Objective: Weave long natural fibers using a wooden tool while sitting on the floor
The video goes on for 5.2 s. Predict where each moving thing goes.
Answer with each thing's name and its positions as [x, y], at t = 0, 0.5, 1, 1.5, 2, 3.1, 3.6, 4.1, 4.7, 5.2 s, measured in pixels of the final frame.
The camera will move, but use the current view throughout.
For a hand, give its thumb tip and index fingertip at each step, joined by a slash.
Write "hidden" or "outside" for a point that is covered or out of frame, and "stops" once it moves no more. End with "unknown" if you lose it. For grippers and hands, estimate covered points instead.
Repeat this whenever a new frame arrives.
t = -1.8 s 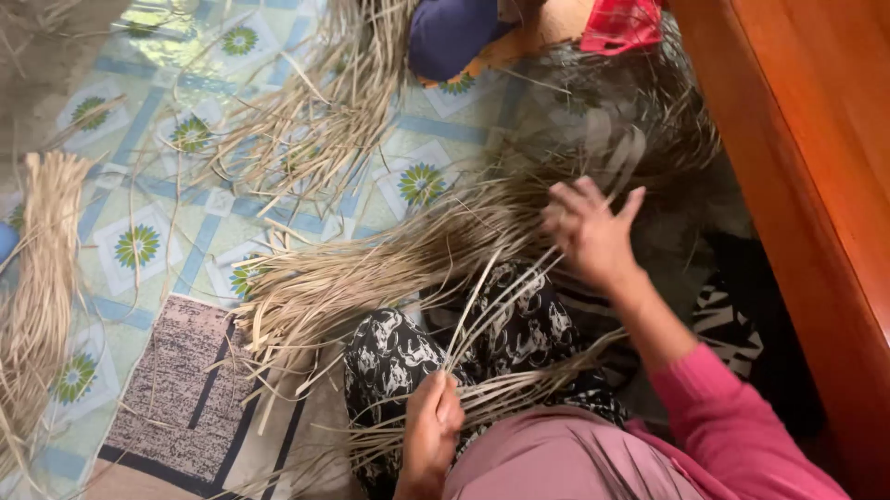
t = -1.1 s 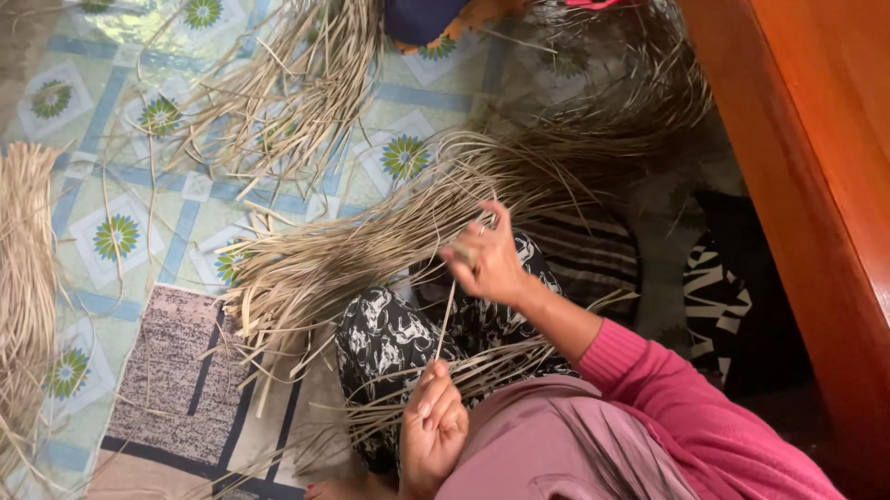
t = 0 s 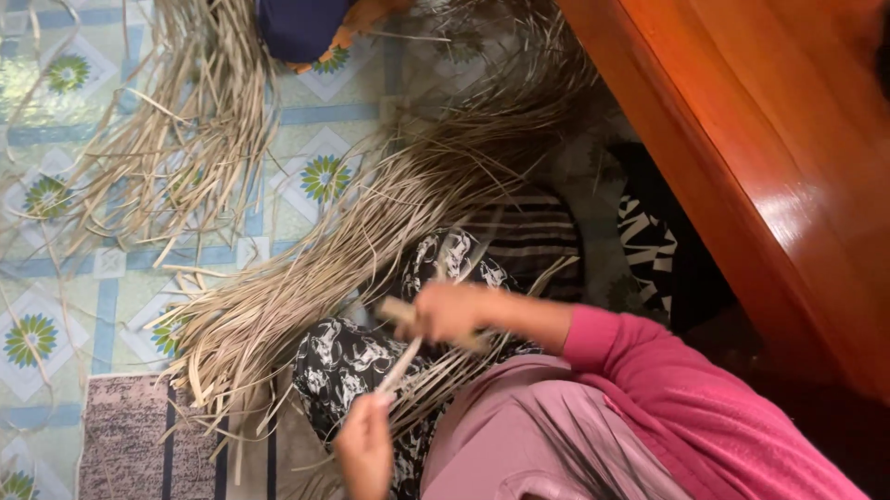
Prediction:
flat wooden stick tool: [417, 319] [446, 32] [406, 348] [398, 360] [388, 380] [381, 370] [378, 367] [384, 358] [360, 365] [435, 195]
small bunch of long fiber strips: [400, 364] [347, 199] [420, 297] [423, 295] [414, 298] [389, 395] [397, 388] [397, 381] [386, 391] [425, 322]
left hand: [377, 405]/[389, 402] [357, 405]/[370, 403] [420, 376]/[416, 362] [413, 377]/[407, 368] [413, 384]/[415, 391] [396, 392]/[396, 381] [404, 394]/[414, 391] [400, 390]/[406, 395] [389, 402]/[403, 406] [394, 424]/[408, 432]
right hand: [412, 327]/[438, 335] [458, 42]/[453, 30] [403, 369]/[431, 374] [392, 373]/[427, 364] [384, 392]/[403, 370] [363, 387]/[397, 373] [370, 386]/[401, 370] [372, 378]/[403, 367] [348, 373]/[375, 370] [437, 204]/[447, 212]

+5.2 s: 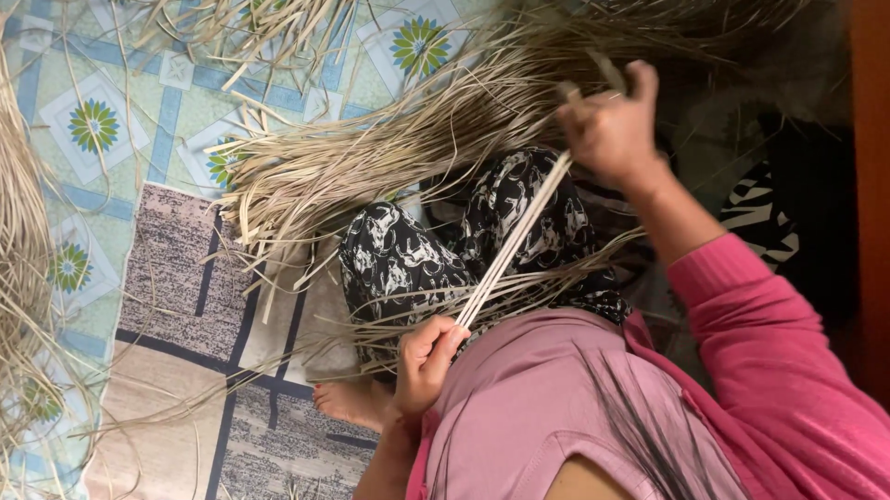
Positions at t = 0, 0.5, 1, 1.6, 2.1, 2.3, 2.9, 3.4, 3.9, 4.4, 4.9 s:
flat wooden stick tool: [570, 96] [463, 255] [464, 226] [571, 102] [487, 282] [470, 276] [516, 154] [445, 265] [451, 274] [491, 204] [585, 129]
small bunch of long fiber strips: [515, 239] [461, 284] [476, 275] [503, 213] [399, 303] [412, 305] [478, 271] [452, 305] [460, 305] [495, 280] [514, 256]
left hand: [459, 332]/[467, 343] [463, 288]/[469, 293] [468, 295]/[481, 309] [453, 294]/[452, 293] [466, 296]/[468, 290] [469, 303]/[466, 301] [421, 346]/[419, 343] [441, 311]/[431, 290] [464, 311]/[470, 294] [485, 327]/[493, 332] [476, 314]/[486, 324]
right hand: [569, 108]/[574, 122] [459, 264]/[468, 279] [453, 235]/[469, 241] [566, 121]/[559, 109] [441, 283]/[476, 301] [445, 284]/[474, 290] [521, 169]/[522, 173] [446, 271]/[471, 281] [445, 281]/[464, 290] [481, 209]/[502, 229] [582, 138]/[569, 123]

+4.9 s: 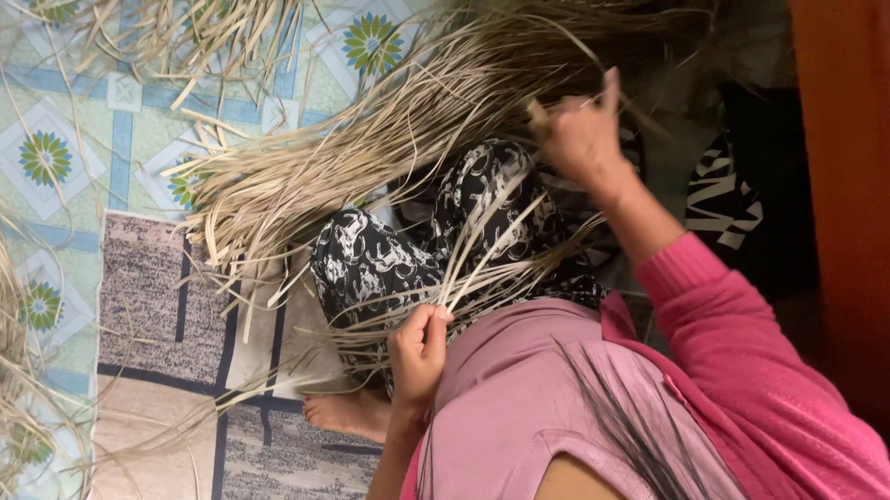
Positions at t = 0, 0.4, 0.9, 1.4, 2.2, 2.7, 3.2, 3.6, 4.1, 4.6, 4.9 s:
flat wooden stick tool: [538, 114] [430, 267] [512, 130] [460, 311] [520, 118] [414, 261] [415, 273] [428, 251] [548, 105] [433, 262] [427, 261]
small bunch of long fiber strips: [477, 250] [442, 297] [483, 250] [468, 223] [458, 256] [416, 307] [432, 303] [444, 292] [483, 255] [431, 291] [437, 293]
left hand: [441, 314]/[452, 323] [442, 304]/[444, 312] [447, 328]/[454, 342] [428, 297]/[430, 304] [413, 337]/[425, 353] [396, 322]/[389, 301] [442, 294]/[449, 305] [442, 303]/[457, 311] [427, 351]/[438, 364] [440, 290]/[448, 284] [440, 301]/[447, 309]
right hand: [535, 123]/[522, 109] [422, 287]/[449, 295] [502, 140]/[519, 157] [431, 314]/[417, 291] [506, 119]/[507, 143] [404, 272]/[435, 291] [413, 279]/[436, 280] [416, 258]/[434, 270] [540, 107]/[543, 119] [422, 273]/[438, 284] [415, 266]/[447, 275]

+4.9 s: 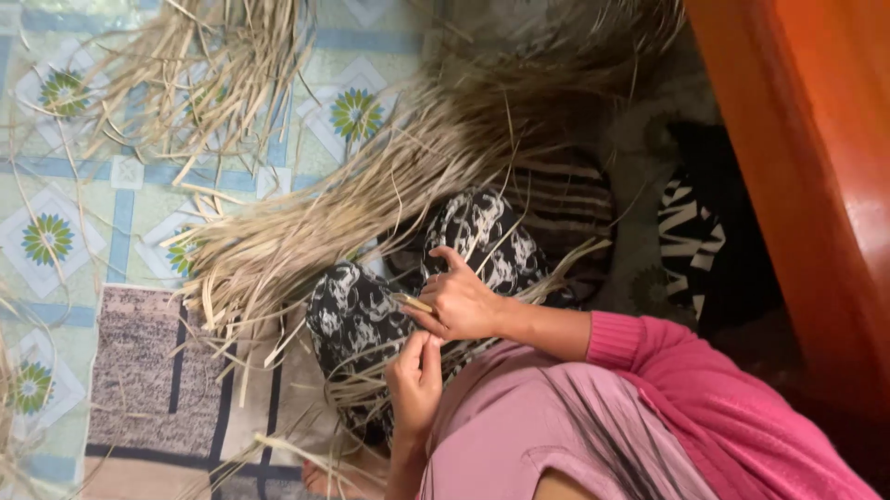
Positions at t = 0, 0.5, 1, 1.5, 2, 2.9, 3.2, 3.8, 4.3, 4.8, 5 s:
flat wooden stick tool: [417, 306] [503, 138] [425, 288] [432, 305] [439, 327] [455, 322] [436, 311] [530, 144] [470, 286] [414, 302] [426, 235]
small bunch of long fiber strips: [428, 335] [456, 280] [439, 317] [456, 262] [433, 339] [433, 324] [433, 337] [405, 301] [432, 319] [427, 343] [426, 321]
left hand: [432, 341]/[439, 349] [411, 367]/[425, 382] [443, 322]/[444, 337] [422, 336]/[435, 350] [433, 329]/[432, 336] [425, 331]/[425, 336] [430, 342]/[433, 343] [294, 431]/[293, 437] [425, 335]/[431, 337] [429, 353]/[431, 362] [416, 377]/[427, 385]
right hand: [406, 310]/[436, 317] [495, 143]/[494, 137] [415, 299]/[452, 302] [513, 138]/[507, 142] [416, 319]/[437, 324] [423, 328]/[405, 315] [411, 312]/[441, 320] [515, 141]/[521, 166] [442, 282]/[431, 290] [395, 311]/[403, 307] [420, 238]/[416, 245]

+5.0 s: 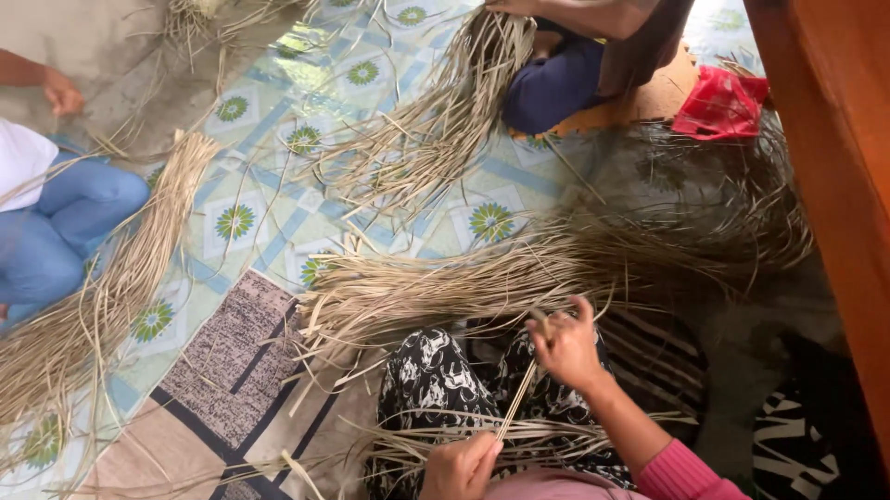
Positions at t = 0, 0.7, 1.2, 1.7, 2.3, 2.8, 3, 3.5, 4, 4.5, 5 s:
flat wooden stick tool: [542, 326] [639, 300] [674, 305] [490, 385] [620, 289] [618, 332] [549, 384] [492, 406] [463, 364] [462, 385] [569, 285]
small bunch of long fiber strips: [517, 397] [508, 380] [324, 339] [485, 415] [513, 380] [396, 367] [488, 397] [464, 401] [471, 407] [468, 421] [483, 391]
left hand: [493, 442]/[496, 457] [386, 443]/[402, 462] [354, 399]/[370, 404] [485, 424]/[485, 409] [415, 440]/[419, 444] [367, 425]/[370, 416] [450, 426]/[452, 409] [470, 414]/[474, 400] [482, 416]/[483, 412] [475, 419]/[480, 430] [403, 459]/[416, 479]
right hand: [538, 326]/[528, 332] [633, 282]/[641, 308] [666, 281]/[659, 313] [474, 390]/[494, 408] [610, 287]/[613, 293] [611, 295]/[596, 324] [517, 344]/[502, 373] [455, 384]/[456, 396] [457, 369]/[482, 389] [449, 379]/[466, 387] [557, 282]/[560, 321]

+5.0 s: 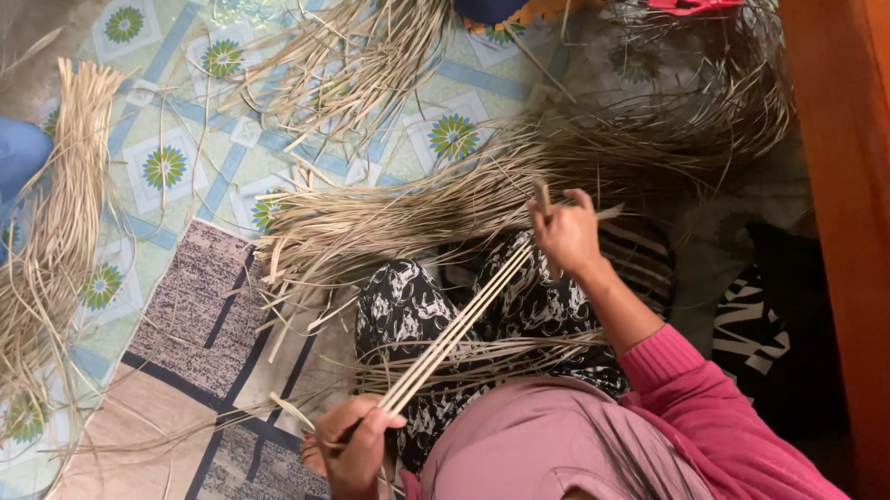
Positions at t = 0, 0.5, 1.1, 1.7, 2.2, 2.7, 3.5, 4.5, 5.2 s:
flat wooden stick tool: [544, 201] [561, 194] [474, 307] [610, 200] [508, 332] [613, 189] [507, 329] [604, 210] [420, 386]
small bunch of long fiber strips: [459, 328] [457, 301] [461, 342] [455, 304] [468, 335] [490, 267] [474, 347] [215, 384] [338, 345]
left hand: [380, 412]/[396, 428] [403, 369]/[410, 383] [457, 360]/[450, 388] [294, 435]/[291, 444] [452, 326]/[466, 337] [389, 351]/[389, 358] [468, 335]/[468, 341] outside unknown
right hand: [531, 200]/[536, 241] [537, 205]/[532, 194] [442, 291]/[469, 314] [604, 184]/[619, 222] [475, 337]/[447, 316] [612, 167]/[621, 164] [474, 339]/[445, 338] [599, 178]/[569, 208] [402, 338]/[388, 372]

